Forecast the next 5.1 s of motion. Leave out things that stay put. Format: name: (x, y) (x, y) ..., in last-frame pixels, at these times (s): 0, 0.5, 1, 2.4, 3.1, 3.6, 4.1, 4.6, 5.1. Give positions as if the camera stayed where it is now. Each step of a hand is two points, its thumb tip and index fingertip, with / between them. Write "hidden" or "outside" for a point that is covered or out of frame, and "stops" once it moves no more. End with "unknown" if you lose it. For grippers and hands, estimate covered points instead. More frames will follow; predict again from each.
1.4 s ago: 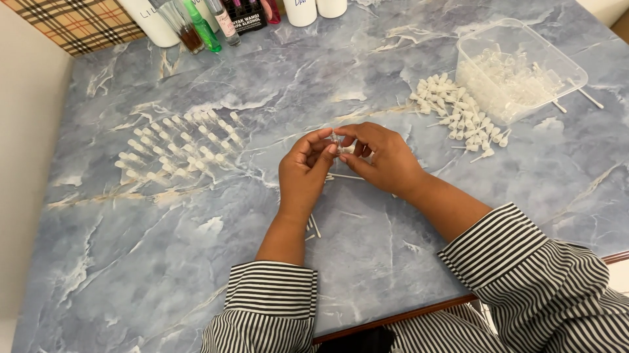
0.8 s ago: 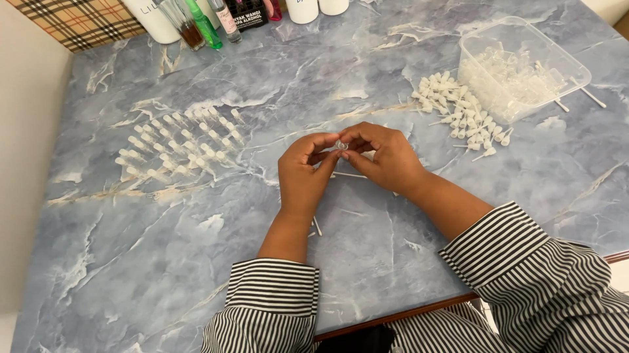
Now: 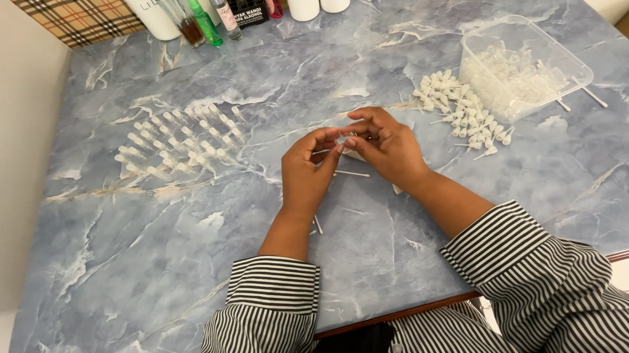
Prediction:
small clear vial: (343, 140) (345, 138) (341, 142) (250, 148) hidden hidden hidden hidden hidden
left hand: (342, 147)/(337, 131) (344, 148)/(342, 128) (345, 148)/(341, 136) (250, 172)/(237, 153) (328, 164)/(328, 144) (335, 171)/(339, 157) (336, 174)/(339, 157) (333, 167)/(336, 150) (390, 116)/(394, 100)
right hand: (352, 141)/(350, 117) (350, 140)/(352, 117) (345, 143)/(343, 135) (261, 151)/(255, 143) (358, 133)/(354, 125) (339, 158)/(337, 152) (339, 159)/(337, 152) (345, 147)/(342, 138) (425, 98)/(421, 93)

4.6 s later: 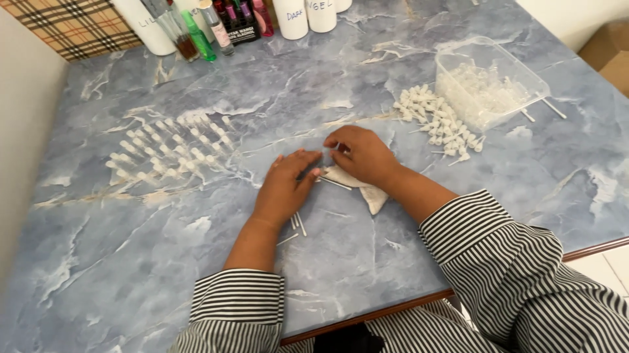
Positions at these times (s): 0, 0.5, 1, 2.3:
left hand: (319, 171)/(322, 155) (373, 123)/(376, 109) (396, 122)/(395, 116) (289, 153)/(289, 146)
right hand: (331, 153)/(328, 144) (405, 109)/(402, 104) (414, 114)/(406, 118) (323, 173)/(325, 171)

